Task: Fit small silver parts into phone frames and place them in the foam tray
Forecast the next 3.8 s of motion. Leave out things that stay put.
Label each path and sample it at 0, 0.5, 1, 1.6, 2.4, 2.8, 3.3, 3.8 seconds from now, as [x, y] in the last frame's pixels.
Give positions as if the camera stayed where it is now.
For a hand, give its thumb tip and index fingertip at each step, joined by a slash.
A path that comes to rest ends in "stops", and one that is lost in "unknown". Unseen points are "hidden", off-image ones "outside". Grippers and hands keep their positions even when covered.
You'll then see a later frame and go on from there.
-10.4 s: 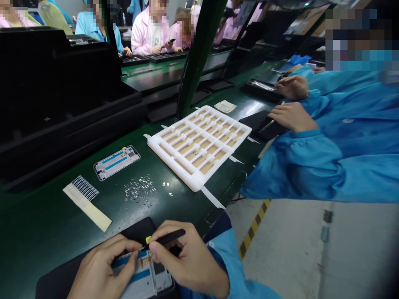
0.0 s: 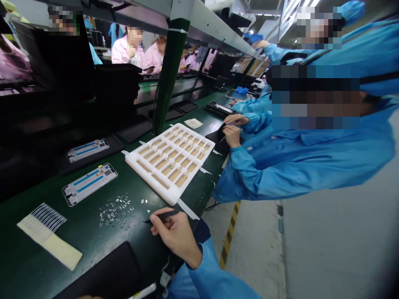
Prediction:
black tweezers: [162, 216] [161, 215] [164, 259] [137, 265] [140, 268] [138, 281] [134, 290] [154, 253]
right hand: [148, 214]/[150, 218] [147, 215]/[149, 217] [139, 270]/[137, 275] [116, 274]/[115, 280] [120, 275]/[116, 279] [120, 286]/[112, 282] [118, 290]/[108, 292] [133, 257]/[128, 263]

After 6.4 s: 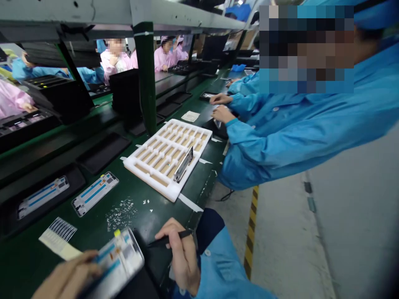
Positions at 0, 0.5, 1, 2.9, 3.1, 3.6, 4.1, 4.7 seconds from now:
black tweezers: [170, 238] [170, 236] [175, 228] [161, 228] [148, 272] [143, 269] [145, 268] [145, 277]
silver phone frame with blue strips: [184, 164] [184, 164] [186, 161] hidden outside outside outside outside
right hand: [174, 228]/[155, 241] [174, 224]/[158, 238] [175, 222]/[159, 228] [144, 235]/[144, 233] [133, 282]/[127, 284] [130, 279]/[126, 284] [132, 277]/[128, 282] [133, 285]/[125, 285]

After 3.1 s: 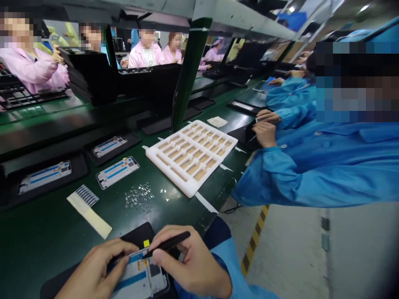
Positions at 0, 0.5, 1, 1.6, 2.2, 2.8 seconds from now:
black tweezers: [168, 244] [159, 243] [161, 243] [162, 249] [157, 254] [167, 236]
left hand: [131, 254]/[141, 252] [133, 254]/[143, 252] [136, 252]/[142, 251] [137, 251]/[140, 254] [127, 259]/[129, 249] [93, 204]/[92, 209]
right hand: [154, 249]/[148, 249] [147, 248]/[142, 251] [149, 247]/[144, 250] [151, 252]/[144, 251] [148, 255]/[138, 256] [156, 239]/[149, 238]

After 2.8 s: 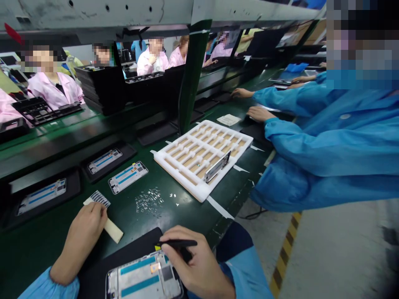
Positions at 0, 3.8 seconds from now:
black tweezers: [177, 243] [195, 231]
left hand: [106, 209]/[105, 213] [186, 141]/[182, 136]
right hand: [165, 245]/[159, 244] [200, 222]/[178, 227]

